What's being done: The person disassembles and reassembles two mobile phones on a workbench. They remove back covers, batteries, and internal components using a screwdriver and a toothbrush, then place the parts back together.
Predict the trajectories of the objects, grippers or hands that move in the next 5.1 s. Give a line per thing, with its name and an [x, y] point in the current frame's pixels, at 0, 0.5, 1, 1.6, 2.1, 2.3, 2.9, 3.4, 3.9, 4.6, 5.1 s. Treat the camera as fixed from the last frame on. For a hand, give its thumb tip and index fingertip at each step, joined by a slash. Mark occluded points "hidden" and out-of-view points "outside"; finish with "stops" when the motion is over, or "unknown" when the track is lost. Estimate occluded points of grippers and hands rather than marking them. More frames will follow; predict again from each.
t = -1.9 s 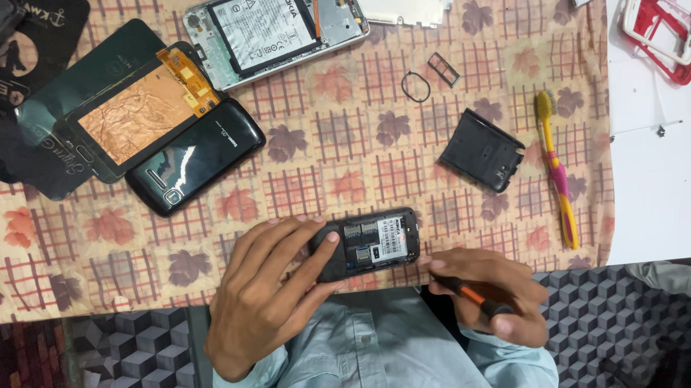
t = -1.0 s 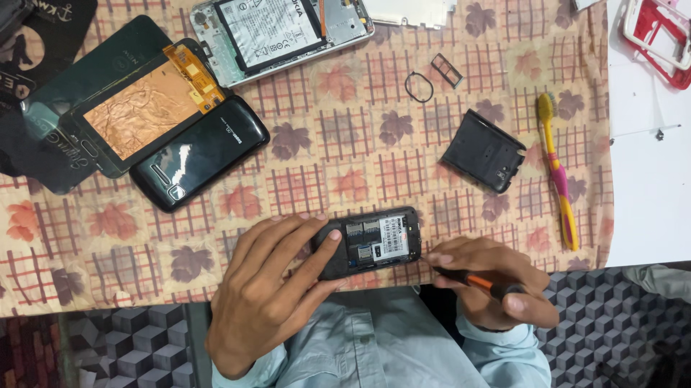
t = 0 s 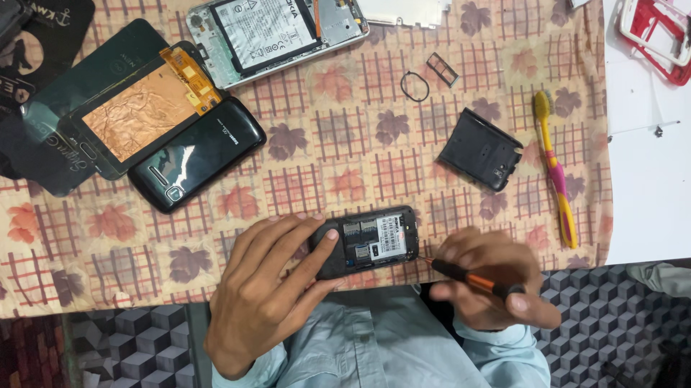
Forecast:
black and orange screwdriver: [475, 280] [482, 275] [478, 274] [486, 269] [484, 267] [487, 272] [480, 278] [484, 272] [589, 252] [619, 155] [684, 129]
left hand: [330, 287]/[330, 234] [330, 288]/[329, 234] [332, 288]/[329, 235] [332, 287]/[330, 235] [332, 289]/[329, 235] [331, 288]/[330, 235] [332, 288]/[331, 235] [330, 286]/[329, 234] [331, 283]/[332, 231] [444, 207]/[463, 178] [506, 152]/[493, 143]
right hand: [455, 290]/[516, 294] [460, 290]/[521, 290] [451, 281]/[517, 280] [456, 271]/[529, 270] [452, 276]/[526, 272] [452, 273]/[526, 272] [441, 272]/[525, 281] [451, 270]/[535, 274] [558, 243]/[653, 263] [562, 152]/outside [601, 133]/outside

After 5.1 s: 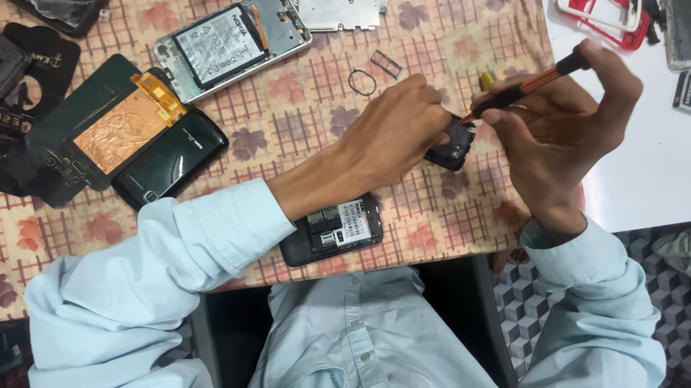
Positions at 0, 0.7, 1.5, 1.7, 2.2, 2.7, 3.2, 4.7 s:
black and orange screwdriver: [529, 85] [521, 150] [420, 192] [415, 188] [416, 197] stops
small black phone body with display: [331, 230] [334, 228] [338, 226] [338, 225] [341, 223] [333, 226] [337, 224] [313, 234]
left hand: [441, 141]/[429, 135] [350, 200]/[363, 184] [333, 261]/[324, 202] [335, 262]/[321, 203] [335, 262]/[321, 202] [313, 270]/[299, 196] [299, 271]/[294, 200] [298, 279]/[282, 220]
right hand: [491, 105]/[576, 56] [482, 163]/[565, 129] [419, 207]/[420, 171] [413, 204]/[415, 177] [413, 207]/[413, 180] [373, 247]/[368, 235] [362, 250]/[344, 237] [352, 255]/[348, 235]

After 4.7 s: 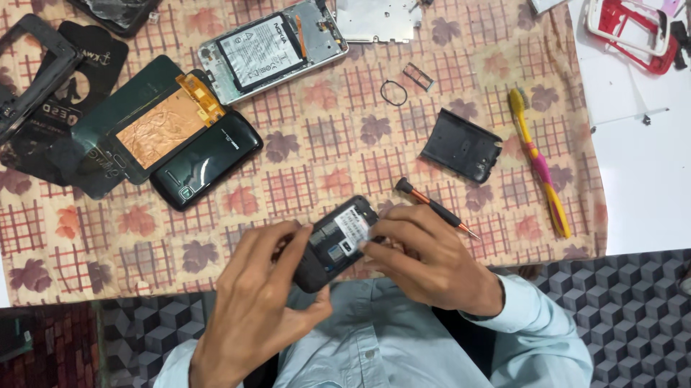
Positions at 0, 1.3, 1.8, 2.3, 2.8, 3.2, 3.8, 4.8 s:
small black phone body with display: [333, 244] [357, 240] [366, 230] [363, 231] [368, 236] [369, 228] [424, 207] [440, 194]
black inner phone frame: hidden hidden hidden hidden [337, 234] [325, 226] [295, 184] [282, 172]
blue circuit board: hidden hidden hidden hidden [366, 240] [365, 232] [410, 221] [431, 205]
left hand: [317, 288]/[304, 228] [343, 297]/[314, 242] [356, 287]/[340, 238] [351, 289]/[338, 248] [331, 276]/[322, 241] [319, 257]/[313, 236] [284, 198]/[275, 163] [361, 249]/[335, 192]
right hand: [372, 266]/[369, 246] [407, 261]/[373, 202] [399, 244]/[384, 175] [383, 255]/[384, 178] [389, 241]/[376, 172] [370, 238]/[380, 167] [419, 201]/[427, 158] [436, 186]/[445, 144]

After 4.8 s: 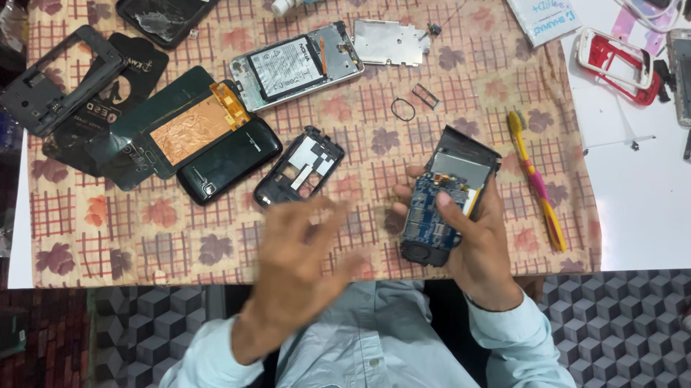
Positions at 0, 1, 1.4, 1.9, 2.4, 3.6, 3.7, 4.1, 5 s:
small black phone body with display: [443, 207] [549, 195] [568, 174] [500, 207] [415, 232] [370, 218] stops
blue circuit board: [434, 218] [371, 197] [382, 158] [395, 105] [386, 115] stops
left hand: [368, 250]/[346, 194] [360, 221]/[359, 156] [353, 169]/[377, 122] [373, 113]/[390, 62] [374, 199]/[371, 182] outside/[406, 385] outside/[413, 381] [422, 352]/[420, 351] [380, 302]/[378, 308]
right hand: [438, 195]/[447, 160] [537, 182]/[554, 154] [548, 168]/[565, 130] [491, 219]/[498, 148] [408, 243]/[393, 189] [486, 241]/[489, 230] [450, 301]/[442, 293] [383, 327]/[375, 320] [569, 232]/[577, 224]

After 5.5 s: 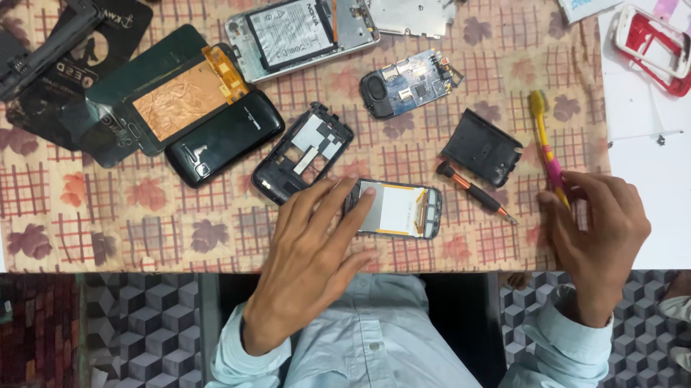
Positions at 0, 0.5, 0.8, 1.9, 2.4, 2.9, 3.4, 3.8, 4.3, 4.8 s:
yellow and pink toothbrush: [553, 167] [489, 252] [462, 249] [475, 256] [477, 260] [464, 255] [467, 257] [447, 260] [441, 220] [450, 213]
left hand: [373, 255]/[368, 193] [382, 250]/[367, 190] [382, 251]/[365, 194] [382, 243]/[363, 189] [384, 243]/[364, 190] [385, 240]/[363, 189] [383, 240]/[361, 189] [380, 239]/[360, 188] [369, 242]/[359, 181] [367, 244]/[361, 183]
right hand: [554, 193]/[569, 178] [514, 282]/[504, 242] [482, 282]/[470, 246] [492, 297]/[477, 257] [494, 300]/[477, 255] [481, 293]/[464, 248] [488, 299]/[467, 257] [475, 296]/[450, 252] [490, 256]/[443, 219] [510, 244]/[454, 212]

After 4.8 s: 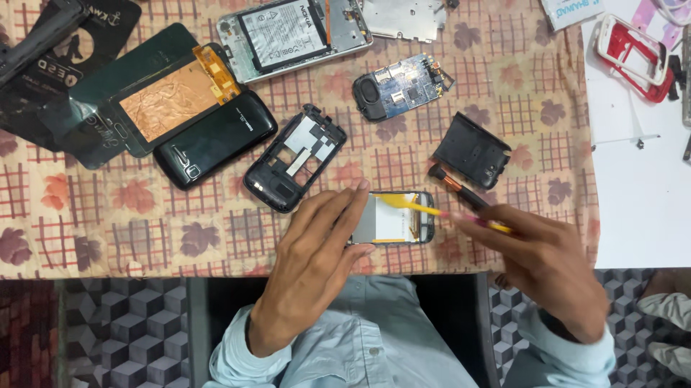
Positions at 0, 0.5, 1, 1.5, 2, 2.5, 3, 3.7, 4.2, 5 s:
yellow and pink toothbrush: [448, 214] [392, 256] [421, 258] [427, 248] [416, 247] [588, 225] [620, 174] [632, 183] stops
small black phone body with display: [387, 218] [387, 218] [389, 219] [389, 219] [389, 219] [387, 220] [387, 220] [387, 220] [380, 218] [374, 232]
left hand: [367, 247]/[361, 185] [351, 256]/[364, 188] [352, 256]/[364, 191] [354, 253]/[362, 186] [356, 257]/[363, 190] [362, 265]/[360, 243] [304, 225]/[299, 191] [330, 241]/[324, 214] [352, 261]/[347, 227] [360, 266]/[358, 226]
right hand: [506, 243]/[451, 213] [431, 300]/[405, 261] [471, 291]/[431, 258] [480, 269]/[435, 243] [467, 262]/[423, 237] [589, 238]/[596, 223] [615, 199]/[631, 186] [450, 257]/[458, 231] [399, 249]/[384, 210] [390, 259]/[388, 216]

